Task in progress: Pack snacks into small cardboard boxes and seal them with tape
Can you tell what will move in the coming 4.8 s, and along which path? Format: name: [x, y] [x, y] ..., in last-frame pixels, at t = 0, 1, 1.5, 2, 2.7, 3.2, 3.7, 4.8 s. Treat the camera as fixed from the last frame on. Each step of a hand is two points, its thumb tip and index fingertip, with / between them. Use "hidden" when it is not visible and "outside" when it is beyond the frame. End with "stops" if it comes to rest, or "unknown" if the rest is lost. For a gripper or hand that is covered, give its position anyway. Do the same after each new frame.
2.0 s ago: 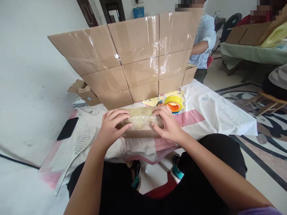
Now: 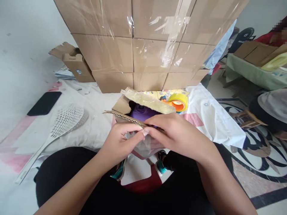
small cardboard box: [143, 115] [142, 117] [142, 118] [141, 117] [145, 118] [148, 119] [146, 118] [153, 123]
strip of used clear tape: hidden hidden hidden hidden [142, 123] [145, 131] [144, 126] [145, 130]
left hand: [146, 131]/[144, 141] [140, 122]/[140, 133] [141, 119]/[137, 136] [140, 120]/[143, 132] [140, 125]/[138, 137] [148, 128]/[143, 149] [149, 126]/[146, 144] [147, 132]/[144, 139]
right hand: [146, 130]/[147, 132] [147, 120]/[154, 127] [140, 125]/[152, 128] [143, 122]/[149, 128] [145, 120]/[151, 132] [151, 132]/[164, 134] [146, 130]/[149, 139] [173, 140]/[166, 137]

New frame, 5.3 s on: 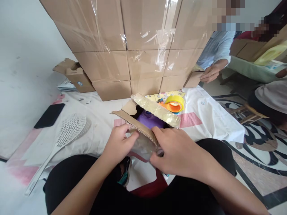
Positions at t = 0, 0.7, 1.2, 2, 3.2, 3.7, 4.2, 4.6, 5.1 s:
small cardboard box: [148, 122] [143, 122] [140, 122] [142, 124] [139, 118] [136, 114] stops
strip of used clear tape: [137, 136] [129, 131] [129, 131] [105, 131] [65, 117] [143, 134] [145, 160] [144, 154] [138, 141]
left hand: [138, 131]/[139, 135] [131, 124]/[133, 123] [131, 127]/[132, 131] [104, 130]/[105, 140] [58, 110]/[65, 112] [136, 142]/[139, 120] [138, 146]/[150, 143] [140, 142]/[139, 141] [133, 131]/[131, 120]
right hand: [156, 149]/[159, 144] [152, 141]/[151, 121] [153, 120]/[152, 125] [158, 114]/[158, 119] [154, 114]/[151, 115] [147, 142]/[148, 128] [144, 144]/[145, 142] [146, 139]/[144, 136] [142, 138]/[142, 140]

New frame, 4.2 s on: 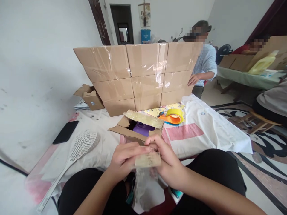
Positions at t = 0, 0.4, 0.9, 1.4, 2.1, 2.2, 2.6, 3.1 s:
strip of used clear tape: [148, 165] [147, 161] [142, 150] [144, 153] [147, 150] [145, 147] [143, 148] [145, 147]
left hand: [141, 154]/[150, 151] [143, 151]/[142, 150] [137, 142]/[136, 133] [139, 151]/[147, 150] [138, 150]/[145, 152] [139, 152]/[146, 153] [141, 149]/[142, 148] [144, 152]/[143, 144]

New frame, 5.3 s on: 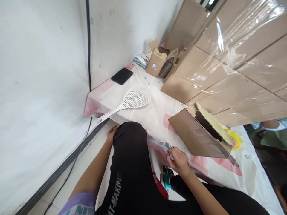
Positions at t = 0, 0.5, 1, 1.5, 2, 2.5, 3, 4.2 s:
small cardboard box: [202, 133] [202, 133] [202, 133] [206, 136] [207, 146] [211, 150] [218, 160] [232, 157]
right hand: [169, 154]/[167, 155] [169, 156]/[167, 157] [232, 171]/[240, 176] [227, 146]/[229, 136] [251, 152]/[244, 156] [254, 153]/[245, 147] [255, 153]/[249, 146] [240, 152]/[229, 161]

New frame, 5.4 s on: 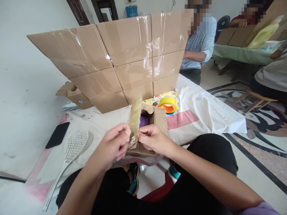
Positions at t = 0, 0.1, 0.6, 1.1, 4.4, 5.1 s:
small cardboard box: [148, 128] [146, 129] [141, 136] [130, 138] [126, 132] [130, 130]
white Super Meal snack bag: hidden hidden hidden hidden [104, 110] [132, 112]
left hand: [129, 128]/[124, 136] [121, 125]/[117, 131] [132, 146]/[119, 153] [126, 127]/[121, 114] [105, 118]/[97, 118] [129, 114]/[119, 110]
right hand: [135, 138]/[146, 142] [135, 141]/[148, 145] [134, 151]/[139, 159] [144, 126]/[145, 127] [148, 140]/[149, 139] [150, 142]/[149, 141]

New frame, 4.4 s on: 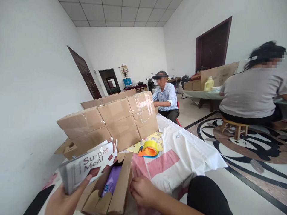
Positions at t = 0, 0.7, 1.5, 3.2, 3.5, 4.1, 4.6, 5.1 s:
small cardboard box: [109, 186] [113, 182] [110, 182] [105, 185] [105, 186] [115, 191] [118, 178] [117, 180]
white Super Meal snack bag: [89, 165] [114, 162] [108, 169] [46, 181] [54, 171] stops
left hand: [89, 173]/[83, 174] [112, 165]/[105, 162] [99, 175]/[98, 181] [41, 173]/[37, 175] [81, 181]/[86, 180] [113, 170]/[119, 163] [124, 186]/[121, 169] [122, 183]/[123, 171]
right hand: [132, 193]/[132, 192] [132, 195]/[132, 194] [132, 189]/[130, 188] [132, 193]/[124, 187] [130, 189]/[120, 176] [121, 194]/[116, 189] [144, 151]/[144, 153] [145, 145]/[148, 148]

